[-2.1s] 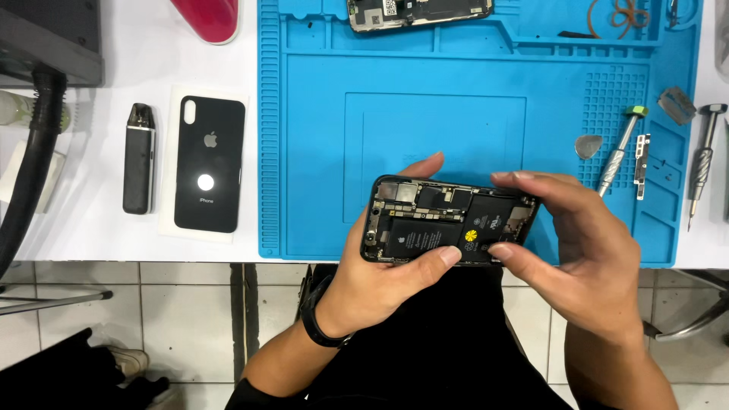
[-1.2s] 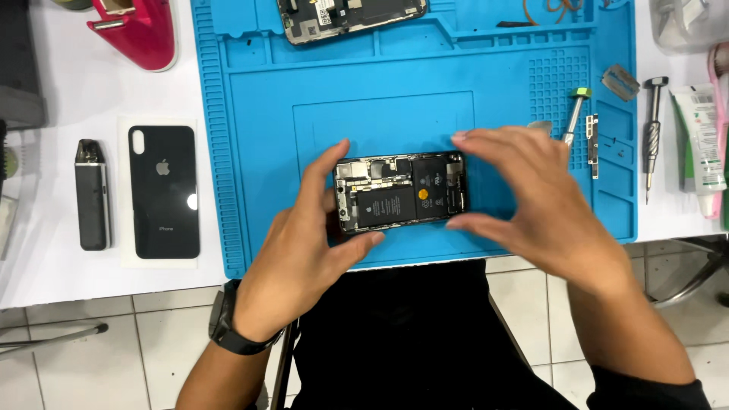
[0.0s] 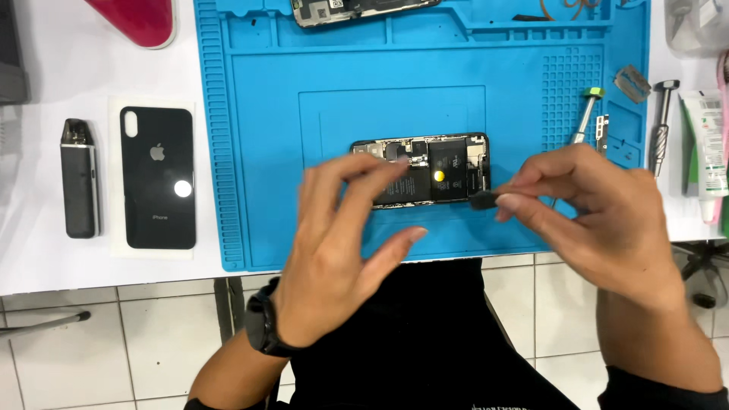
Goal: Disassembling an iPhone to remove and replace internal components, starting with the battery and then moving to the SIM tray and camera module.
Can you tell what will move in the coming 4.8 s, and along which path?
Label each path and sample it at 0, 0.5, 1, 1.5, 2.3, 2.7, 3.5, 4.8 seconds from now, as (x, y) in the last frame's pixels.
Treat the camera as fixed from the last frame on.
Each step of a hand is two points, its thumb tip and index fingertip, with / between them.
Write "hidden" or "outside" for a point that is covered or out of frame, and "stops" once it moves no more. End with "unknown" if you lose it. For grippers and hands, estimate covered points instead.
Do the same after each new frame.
metal opening pick: (483, 200) (456, 246) (441, 252) (424, 199) (420, 201) (417, 205) (387, 211) (386, 218)
left hand: (421, 228)/(400, 164) (444, 251)/(444, 242) (430, 278)/(425, 224) (360, 198)/(324, 225) (380, 203)/(357, 138) (381, 207)/(359, 143) (370, 219)/(366, 154) (370, 216)/(365, 157)
right hand: (505, 202)/(523, 186) (509, 243)/(509, 249) (456, 257)/(452, 221) (427, 199)/(427, 195) (427, 197)/(428, 197) (422, 202)/(425, 200) (401, 207)/(394, 208) (389, 232)/(393, 230)

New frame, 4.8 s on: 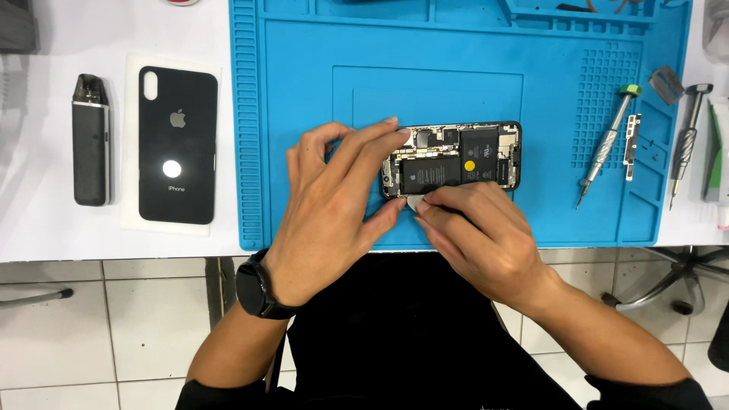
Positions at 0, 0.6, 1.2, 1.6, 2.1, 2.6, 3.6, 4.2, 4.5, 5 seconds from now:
metal opening pick: (415, 203) (418, 203) (511, 182) (495, 184) (479, 195) (480, 197) (482, 200) stops
left hand: (401, 200)/(404, 136) (400, 200)/(407, 136) (420, 204)/(430, 132) (445, 196)/(463, 132) (447, 197)/(467, 128) (450, 195)/(465, 131) (454, 195)/(466, 135) (451, 196)/(465, 136) (448, 200)/(477, 144) (467, 200)/(488, 139)
right hand: (422, 217)/(426, 215) (434, 218)/(425, 202) (519, 181)/(518, 183) (506, 186)/(503, 181) (496, 202)/(490, 201) (484, 215)/(488, 209) (483, 227)/(485, 209) (501, 216)/(487, 204) (501, 205)/(495, 205) (494, 211)/(496, 208)

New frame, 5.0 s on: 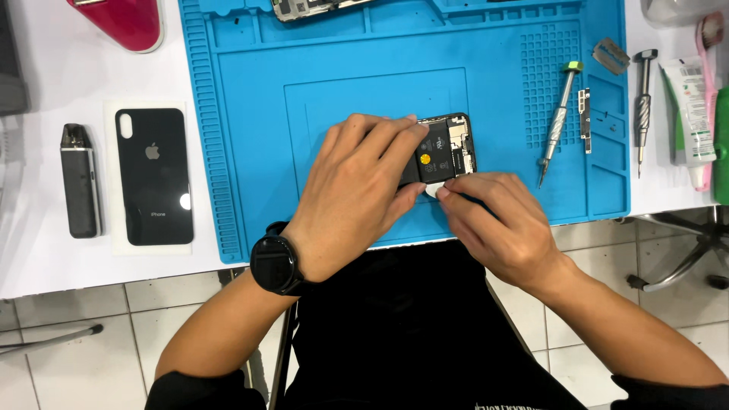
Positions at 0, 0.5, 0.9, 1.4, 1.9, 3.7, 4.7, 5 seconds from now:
black L-shaped battery: (415, 164) (415, 164) (415, 164) (415, 164) (429, 149) (416, 152) stops
metal opening pick: (434, 190) (436, 189) (436, 190) (435, 189) (450, 175) (499, 132) stops
metal tweezers: hidden hidden hidden hidden hidden hidden (512, 198) (468, 237)
left hand: (420, 191)/(424, 131) (428, 195)/(420, 133) (430, 178)/(423, 133) (430, 171)/(425, 138) (432, 168)/(422, 129) (422, 165)/(435, 142) (415, 152)/(431, 127) (413, 146)/(438, 127)
right hand: (445, 198)/(444, 195) (444, 212)/(442, 196) (444, 215)/(442, 198) (440, 204)/(442, 190) (471, 182)/(463, 176) unknown

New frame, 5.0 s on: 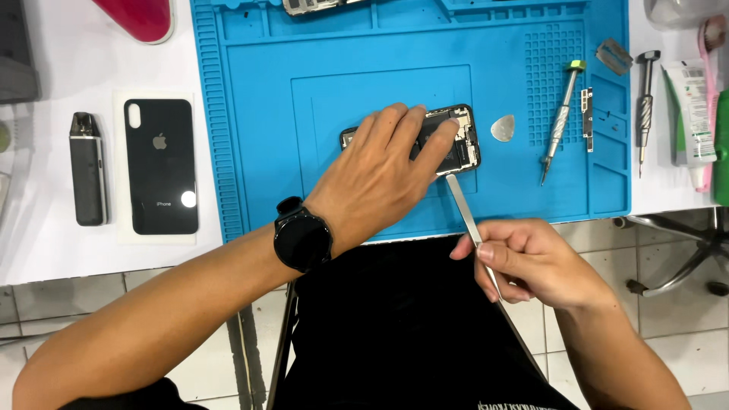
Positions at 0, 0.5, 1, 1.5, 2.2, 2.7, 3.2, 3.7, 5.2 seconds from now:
opened iPhone chassis: (411, 148) (410, 172) stops
black L-shaped battery: (420, 147) (420, 170) (421, 172) (433, 173) (434, 167) (423, 154) (412, 146) (425, 142) (391, 71)
metal tweezers: (473, 231) (464, 241) (454, 237) (463, 238) (548, 214) (527, 66) (529, 45) stops
left hand: (420, 141)/(445, 123) (423, 170)/(447, 150) (432, 189)/(450, 148) (442, 194)/(427, 157) (429, 184)/(427, 153) (421, 168)/(412, 158) (414, 168)/(401, 152) (401, 166)/(404, 108) (349, 83)/(346, 74)
right hand: (477, 246)/(454, 258) (465, 248)/(437, 255) (449, 247)/(435, 262) (460, 246)/(447, 266) (550, 234)/(528, 247) (515, 96)/(528, 77) (433, 144)/(422, 135) (457, 126)/(447, 98) (426, 21)/(435, 40)

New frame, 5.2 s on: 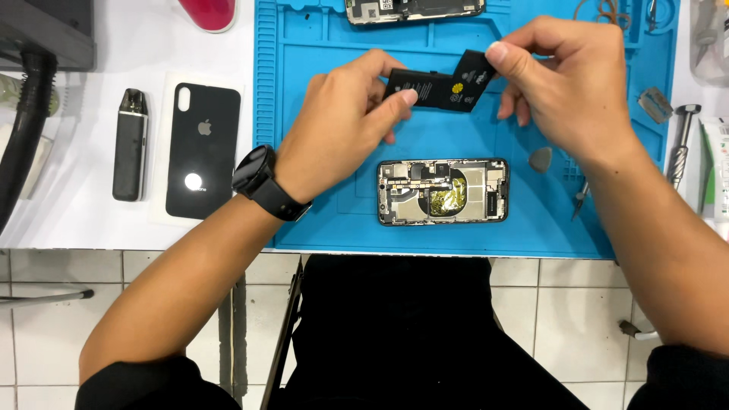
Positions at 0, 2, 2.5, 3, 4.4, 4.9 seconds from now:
opened iPhone chassis: (443, 191) (443, 191) (443, 191) (443, 191) (437, 211) (438, 217)
black L-shaped battery: (442, 88) outside outside hidden hidden hidden
right hand: (489, 46)/(494, 65) outside outside (533, 15)/(532, 4) (458, 258)/(487, 180) (502, 192)/(499, 183)

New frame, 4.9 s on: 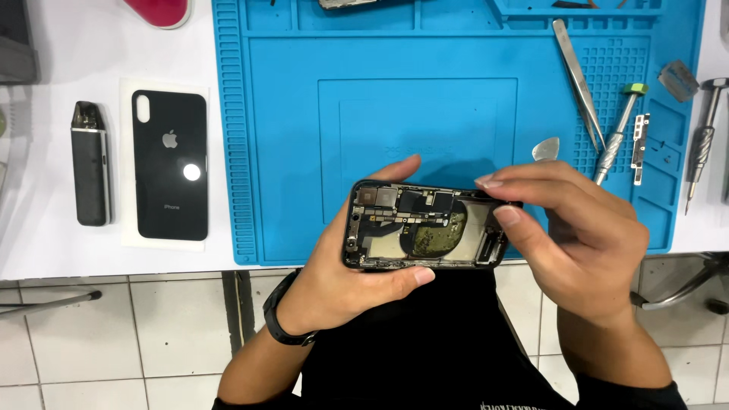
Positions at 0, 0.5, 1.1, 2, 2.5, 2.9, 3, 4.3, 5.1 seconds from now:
opened iPhone chassis: (428, 227) (423, 209) (379, 218) (378, 217) (370, 222) (377, 241) (376, 243) (370, 227) (368, 207)
SIM eject pin with blue head: hidden hidden hidden hidden hidden (464, 266) (454, 267) (442, 239) hidden
left hand: (431, 273)/(413, 163) (410, 240)/(419, 198) (400, 221)/(352, 161) (399, 222)/(350, 152) (379, 227)/(348, 153) (388, 252)/(359, 178) (389, 252)/(355, 181) (392, 237)/(332, 180) (391, 212)/(338, 170)
right hand: (498, 203)/(494, 191) (507, 212)/(508, 200) (627, 169)/(626, 174) unknown

